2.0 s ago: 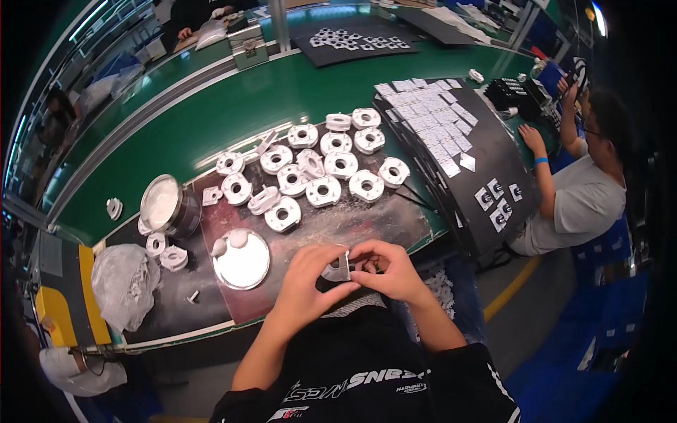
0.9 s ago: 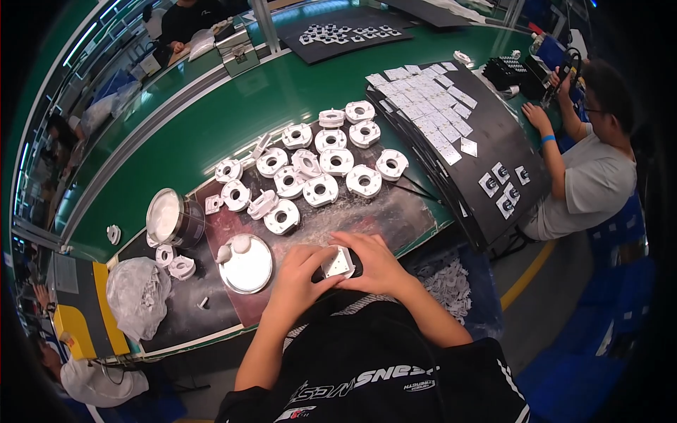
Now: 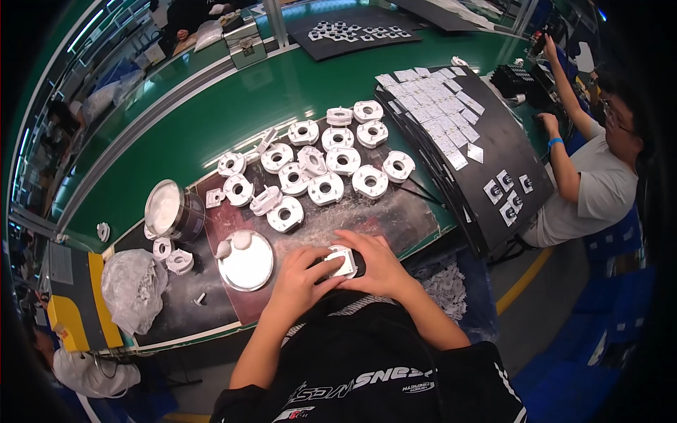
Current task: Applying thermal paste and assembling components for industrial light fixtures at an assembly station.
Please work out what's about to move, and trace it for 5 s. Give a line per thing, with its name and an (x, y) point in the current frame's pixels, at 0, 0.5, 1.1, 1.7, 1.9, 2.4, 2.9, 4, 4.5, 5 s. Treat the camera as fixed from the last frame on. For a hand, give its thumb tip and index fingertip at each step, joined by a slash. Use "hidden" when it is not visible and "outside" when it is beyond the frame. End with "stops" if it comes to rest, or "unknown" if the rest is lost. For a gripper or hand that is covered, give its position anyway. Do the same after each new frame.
round white plastic housing: (344, 266) (335, 269) (339, 270) (336, 266) (337, 265) (336, 265) (338, 265) (330, 263) stops
white plastic pin with round head: (200, 299) (200, 299) (200, 299) (200, 299) (200, 299) (200, 299) (200, 299) (200, 299) (203, 297) (261, 303)
left hand: (337, 278)/(338, 259) (339, 285)/(334, 252) (349, 286)/(330, 245) (346, 280)/(328, 242) (346, 280)/(328, 244) unknown
right hand: (342, 286)/(338, 231) (349, 281)/(344, 248) (350, 279)/(349, 253) (348, 274)/(343, 250) (348, 271)/(343, 247) (351, 272)/(344, 247) (351, 272)/(345, 248) (353, 280)/(348, 242) (353, 276)/(344, 224) (278, 298)/(265, 292)

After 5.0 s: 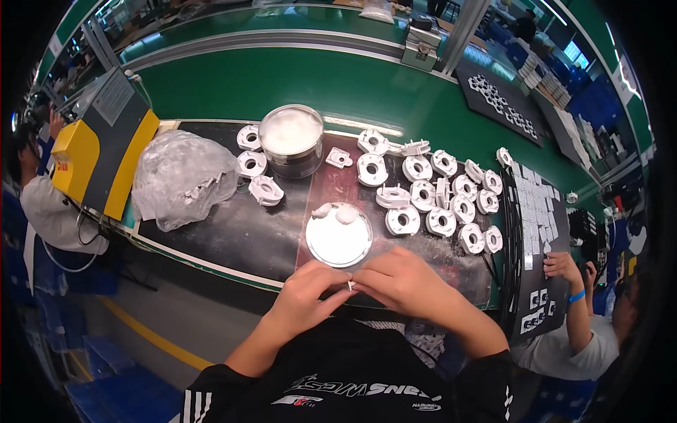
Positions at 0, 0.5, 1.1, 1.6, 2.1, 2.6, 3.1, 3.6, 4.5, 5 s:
white plastic pin with round head: (351, 286) (360, 220) (358, 221) (358, 220) (359, 216) (436, 248) (462, 289) (429, 265) (423, 265) (421, 267)
left hand: (351, 295)/(347, 279) (296, 252)/(291, 244) (297, 253)/(292, 246) (298, 253)/(293, 246) (297, 253)/(292, 246) (352, 303)/(353, 291) (410, 299)/(419, 259) (413, 299)/(410, 263) stops
right hand: (363, 289)/(358, 277) (374, 224)/(371, 218) (372, 224)/(370, 219) (372, 222)/(367, 217) (370, 219)/(366, 213) (432, 257)/(428, 249) (457, 293)/(454, 288) (422, 272)/(425, 265) stops

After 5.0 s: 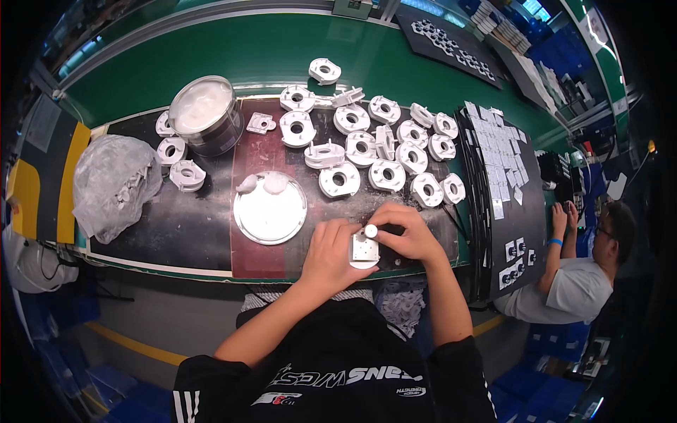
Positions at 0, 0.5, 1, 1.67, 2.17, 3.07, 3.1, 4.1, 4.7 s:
square white LED plate with black lens: (364, 250) (365, 249) (364, 247) (393, 256) (384, 261) (164, 85) (168, 85) (124, 62) (124, 62)
round white plastic housing: (363, 254) (364, 253) (362, 251) (384, 264) (376, 267) (164, 90) (168, 89) (126, 66) (126, 66)
white plastic pin with round head: (370, 231) (368, 233) (365, 231) (391, 236) (381, 241) (163, 81) (167, 82) (134, 53) hidden
round white plastic housing: (325, 71) (325, 71) (325, 71) (325, 71) (325, 71) (325, 71) (325, 71) (215, 54) (361, 238)
left hand: (369, 266)/(359, 228) (368, 266)/(359, 227) (368, 267)/(358, 225) (396, 280)/(383, 219) (385, 287)/(378, 224) (184, 95)/(158, 78) (183, 97)/(157, 79) (217, 98)/(229, 39) (337, 206)/(368, 224)
right hand: (373, 235)/(369, 225) (371, 230)/(369, 228) (382, 215)/(373, 218) (400, 272)/(389, 228) (400, 275)/(389, 226) (360, 257)/(358, 255) (360, 257)/(357, 255) (356, 264)/(354, 261) (365, 271)/(385, 222)

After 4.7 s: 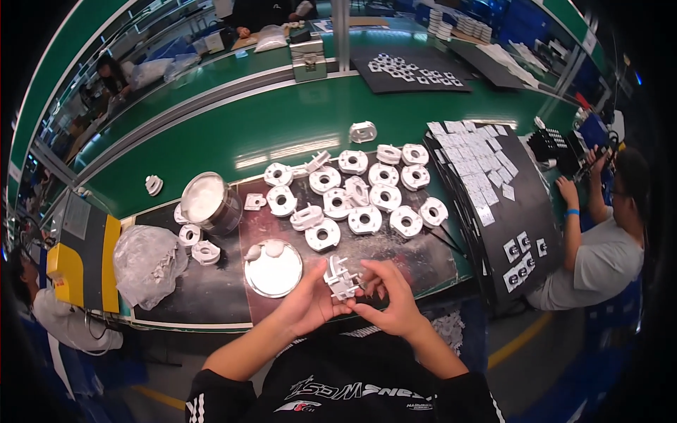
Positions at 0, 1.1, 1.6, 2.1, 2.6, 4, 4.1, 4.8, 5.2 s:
round white plastic housing: (341, 279) (397, 280) (376, 279) (346, 273) stops
round white plastic housing: (363, 132) (336, 135) (339, 129) (298, 302) (310, 314) (404, 341) (407, 342) (428, 335) hidden
bunch of round white plastic housings: (368, 203) (368, 203) (368, 203) (366, 205) (361, 207) (420, 338) (417, 337) hidden hidden
left hand: (318, 258)/(352, 266) (328, 147)/(327, 125) (331, 128)/(327, 115) (283, 298)/(277, 283) (299, 313)/(293, 298) (372, 338)/(373, 330) (375, 339)/(376, 331) (404, 352)/(409, 331) (369, 356)/(373, 346)
right hand: (355, 307)/(362, 262) (401, 282)/(395, 255) (365, 287)/(375, 257) (370, 218)/(369, 189) (371, 214)/(357, 191) (411, 338)/(422, 336) (412, 335)/(423, 335) (421, 342)/(419, 335) (429, 335)/(426, 337)

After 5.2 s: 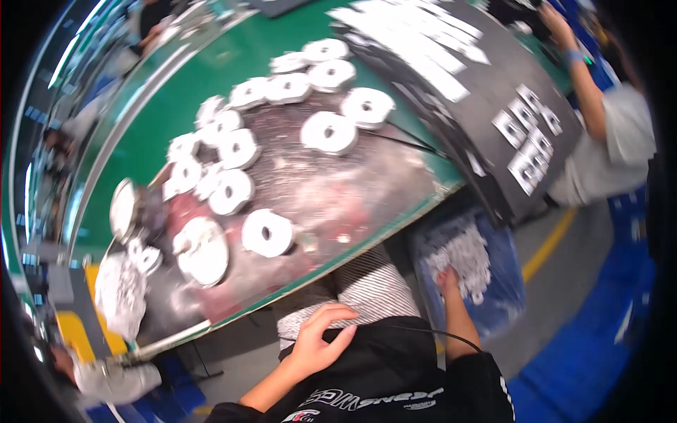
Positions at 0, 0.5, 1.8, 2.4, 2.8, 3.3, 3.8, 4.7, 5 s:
round white plastic housing: (267, 233) (273, 233) (281, 233) (251, 247) (282, 233) (277, 241) (265, 244) stops
square white LED plate with black lens: hidden hidden (345, 240) (250, 287) (257, 239) (270, 238) (258, 243) (265, 242) (264, 240)
left hand: (350, 328)/(349, 315) (303, 248)/(254, 210) (316, 237)/(270, 200) (259, 309)/(250, 238) (264, 263)/(247, 212) (270, 253)/(272, 229) (261, 262)/(258, 240) (263, 262)/(262, 244) (263, 264)/(268, 248)
right hand: (442, 262)/(440, 265) (416, 272)/(415, 269) (368, 252)/(360, 229) (284, 290)/(266, 267) (299, 262)/(285, 197) (295, 260)/(283, 212) (286, 271)/(269, 214) (282, 266)/(263, 219) (283, 266)/(265, 219)

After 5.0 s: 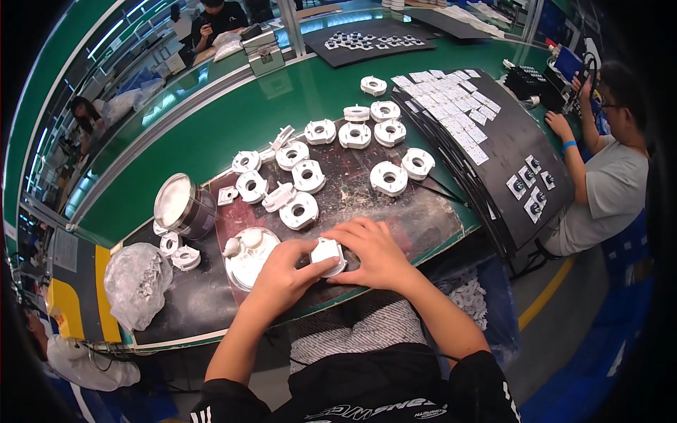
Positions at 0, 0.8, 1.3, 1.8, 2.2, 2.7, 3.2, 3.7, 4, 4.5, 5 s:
round white plastic housing: (329, 258) (349, 252) (344, 248) (343, 249) (341, 251) (331, 256) (329, 256) (320, 254) stops
square white LED plate with black lens: (326, 254) (353, 244) (345, 244) (344, 246) (342, 248) (333, 252) (330, 251) (318, 251) stops
white plastic pin with round head: hidden hidden hidden hidden hidden hidden (156, 276) (277, 314) (317, 333) (320, 302) (379, 236)
round white plastic housing: (372, 86) (372, 86) (372, 86) (372, 86) (372, 86) (372, 86) (372, 86) (372, 86) (372, 86) (372, 86) (264, 145)
left hand: (319, 275)/(331, 260) (308, 295)/(305, 289) (335, 304)/(331, 288) (337, 299)/(333, 283) (176, 284)/(171, 284) (158, 288)/(152, 287) (157, 283)/(155, 284) (256, 314)/(263, 310) (301, 337)/(304, 332) (315, 319)/(316, 309) (253, 153)/(242, 125)
right hand: (334, 280)/(328, 237) (360, 280)/(343, 231) (360, 270)/(338, 224) (353, 258)/(349, 232) (353, 261)/(347, 235) (341, 267)/(336, 239) (337, 266)/(333, 239) (326, 311)/(311, 276) (323, 341)/(305, 329) (320, 314)/(313, 305) (379, 244)/(379, 238)

